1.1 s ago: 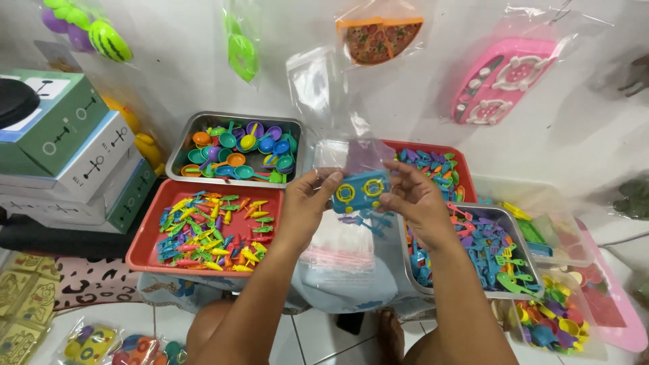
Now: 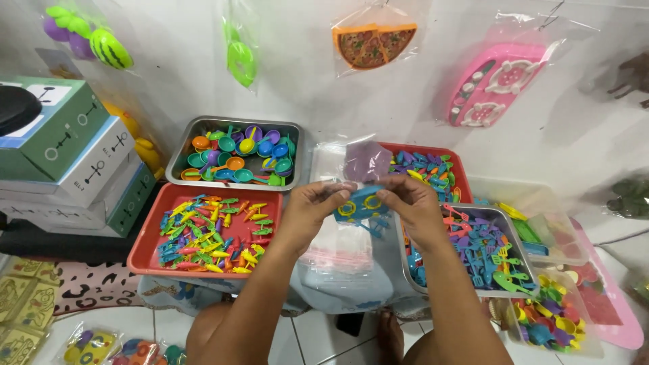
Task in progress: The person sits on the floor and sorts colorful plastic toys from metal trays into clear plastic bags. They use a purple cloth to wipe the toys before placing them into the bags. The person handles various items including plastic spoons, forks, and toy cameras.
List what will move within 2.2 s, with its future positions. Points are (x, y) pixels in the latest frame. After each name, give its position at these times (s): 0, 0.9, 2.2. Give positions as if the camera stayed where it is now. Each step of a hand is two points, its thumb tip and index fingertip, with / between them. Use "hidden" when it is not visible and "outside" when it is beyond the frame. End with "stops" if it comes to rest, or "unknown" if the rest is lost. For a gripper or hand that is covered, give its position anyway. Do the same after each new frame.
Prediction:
blue toy stove with yellow burners: (360, 204) (334, 251) (324, 241)
clear plastic bag: (345, 164) (313, 153) (308, 156)
left hand: (349, 193)/(349, 183) (324, 178)/(331, 168) (313, 172)/(321, 165)
right hand: (378, 193)/(377, 182) (352, 243)/(347, 226) (376, 222)/(380, 219)

